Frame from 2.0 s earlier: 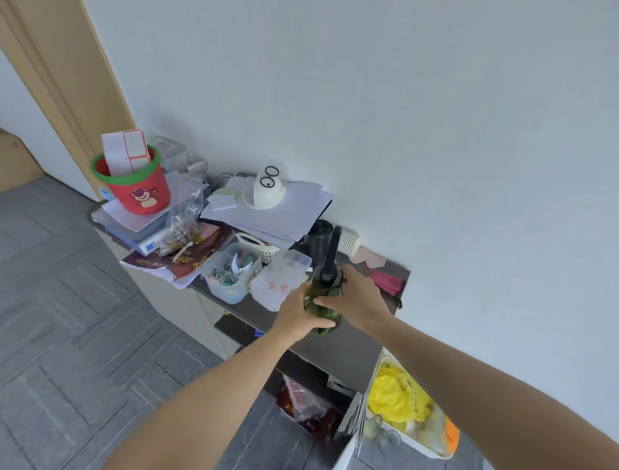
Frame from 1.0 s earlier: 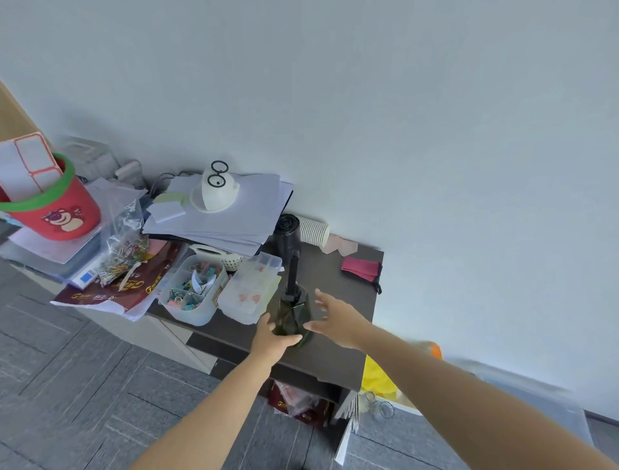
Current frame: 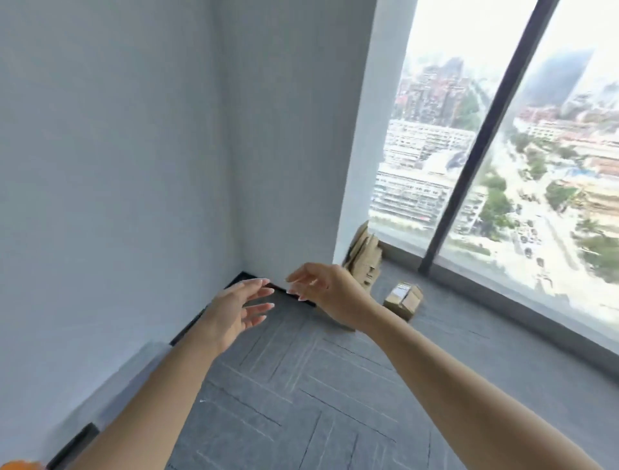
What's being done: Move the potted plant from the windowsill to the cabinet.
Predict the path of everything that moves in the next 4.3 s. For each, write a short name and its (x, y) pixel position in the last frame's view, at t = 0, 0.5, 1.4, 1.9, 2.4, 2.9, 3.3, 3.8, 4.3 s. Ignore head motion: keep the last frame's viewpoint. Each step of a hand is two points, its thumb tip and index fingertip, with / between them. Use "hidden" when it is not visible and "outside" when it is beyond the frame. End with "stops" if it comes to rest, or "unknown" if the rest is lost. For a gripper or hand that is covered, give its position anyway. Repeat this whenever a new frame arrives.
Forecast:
left hand: (259, 283)/(268, 283) (567, 239)/(575, 244) outside outside outside outside outside outside outside
right hand: (292, 287)/(289, 283) (617, 263)/(610, 261) outside outside outside outside outside outside outside

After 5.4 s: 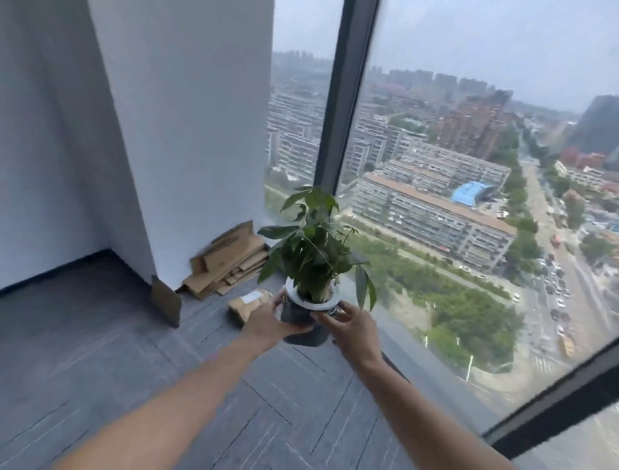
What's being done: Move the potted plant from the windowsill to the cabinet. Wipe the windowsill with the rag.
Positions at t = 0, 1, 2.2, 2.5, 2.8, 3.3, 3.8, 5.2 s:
small potted plant: (311, 269) outside hidden hidden hidden hidden hidden hidden
left hand: (317, 325)/(299, 295) outside unknown
right hand: (313, 314)/(320, 307) outside outside outside outside outside outside outside

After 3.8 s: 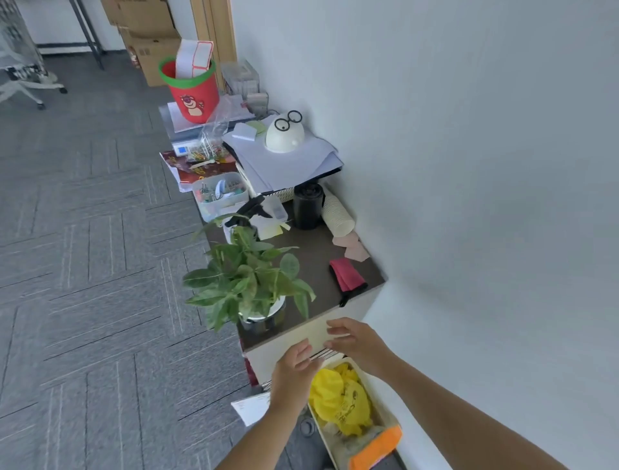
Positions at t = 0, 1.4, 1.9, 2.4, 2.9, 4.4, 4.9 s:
pink rag with black edge: (347, 276) (386, 293) (575, 456) hidden hidden hidden hidden
left hand: (321, 362)/(311, 344) (386, 294)/(385, 295) (570, 453)/(569, 447) unknown
right hand: (323, 344)/(325, 324) (394, 308)/(389, 296) outside/(582, 466) unknown

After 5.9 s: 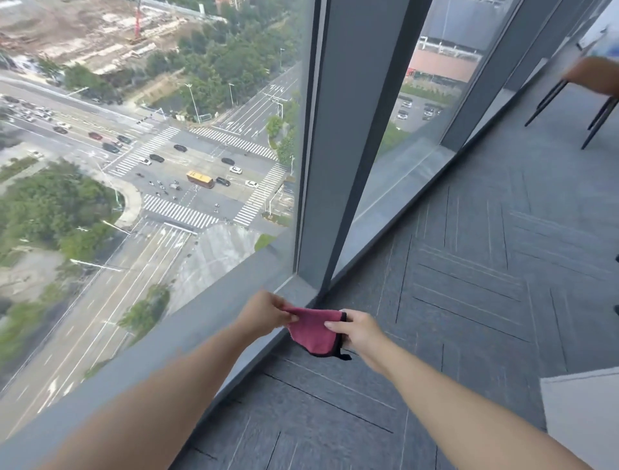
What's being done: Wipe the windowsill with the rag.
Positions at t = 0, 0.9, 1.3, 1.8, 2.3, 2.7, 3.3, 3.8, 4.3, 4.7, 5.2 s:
pink rag with black edge: (317, 331) (289, 304) (286, 302) (294, 289) (282, 304) (256, 329) (222, 360) (183, 399) (186, 403) (187, 402) (167, 422)
left hand: (293, 321)/(292, 320) (271, 311)/(277, 306) (292, 312)/(284, 296) (298, 299)/(292, 284) (286, 316)/(280, 298) (261, 342)/(252, 323) (229, 379)/(217, 361) (193, 417)/(178, 396) (192, 414)/(166, 404) (201, 417)/(174, 402) (181, 431)/(154, 407)
right hand: (325, 329)/(326, 325) (294, 321)/(293, 305) (299, 315)/(293, 293) (303, 298)/(299, 281) (289, 313)/(286, 296) (264, 339)/(259, 320) (230, 369)/(224, 348) (190, 413)/(181, 385) (188, 417)/(185, 387) (187, 418)/(180, 386) (165, 443)/(163, 400)

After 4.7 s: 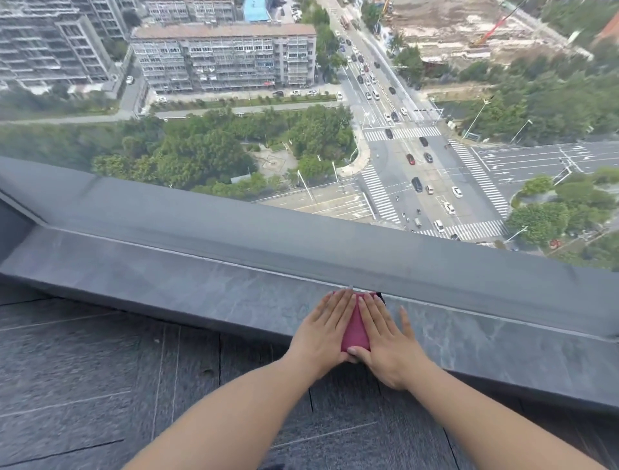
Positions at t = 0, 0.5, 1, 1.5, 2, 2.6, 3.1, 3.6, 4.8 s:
pink rag with black edge: (356, 324) (327, 318) (257, 302) (181, 286) (115, 273) (66, 260) (53, 251) (35, 250) (116, 281)
left hand: (357, 358)/(340, 308) (327, 343)/(327, 290) (256, 331)/(264, 274) (177, 315)/(190, 267) (113, 300)/(129, 252) (66, 290)/(59, 237) (61, 283)/(43, 235) (27, 268)/(23, 235) (95, 283)/(89, 278)
right hand: (348, 341)/(362, 300) (315, 336)/(340, 292) (243, 317)/(276, 276) (164, 301)/(198, 260) (92, 287)/(134, 246) (45, 277)/(78, 236) (39, 275)/(65, 236) (17, 283)/(39, 235) (151, 287)/(119, 273)

